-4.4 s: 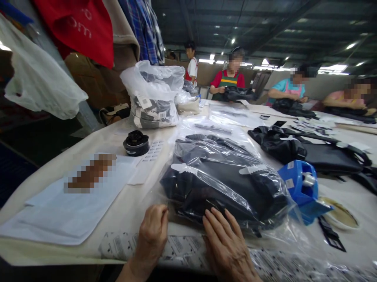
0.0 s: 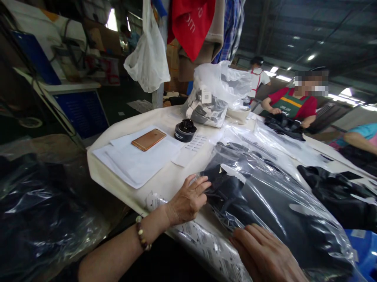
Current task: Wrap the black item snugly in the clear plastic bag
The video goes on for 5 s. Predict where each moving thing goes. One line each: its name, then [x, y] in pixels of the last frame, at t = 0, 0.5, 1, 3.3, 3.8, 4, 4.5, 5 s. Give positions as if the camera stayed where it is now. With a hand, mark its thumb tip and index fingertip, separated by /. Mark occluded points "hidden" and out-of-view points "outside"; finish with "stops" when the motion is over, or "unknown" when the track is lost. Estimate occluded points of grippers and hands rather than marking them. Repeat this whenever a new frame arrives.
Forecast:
black backpack in clear plastic bag: [271, 208] [259, 196] [262, 200] [258, 193] [257, 190] [257, 193] [255, 194] [246, 191]
left hand: [204, 200]/[204, 201] [204, 198]/[203, 197] [206, 197]/[205, 198] [237, 182]/[234, 169] [225, 147]/[216, 150] [225, 148]/[216, 154] [206, 152]/[202, 156] [214, 144]/[206, 146]
right hand: [236, 243]/[238, 254] [214, 203]/[217, 215] [217, 205]/[219, 217] [327, 228]/[323, 224] [334, 234]/[327, 230] [322, 218]/[314, 227] [335, 215]/[322, 220] [319, 203]/[309, 213]

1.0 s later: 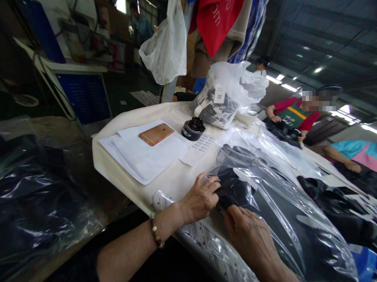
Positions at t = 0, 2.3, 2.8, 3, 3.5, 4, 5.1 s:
black backpack in clear plastic bag: [277, 210] [265, 200] [264, 198] [264, 201] [262, 201] [252, 197] [255, 197]
left hand: [216, 200]/[215, 201] [246, 188]/[243, 174] [238, 150]/[227, 152] [237, 152]/[226, 157] [214, 153]/[209, 156] [222, 146]/[214, 147] [257, 162]/[253, 153]
right hand: [230, 211]/[231, 223] [335, 243]/[326, 237] [338, 249]/[329, 243] [325, 231]/[315, 239] [341, 230]/[325, 233] [324, 216]/[311, 224] [274, 168]/[273, 163]

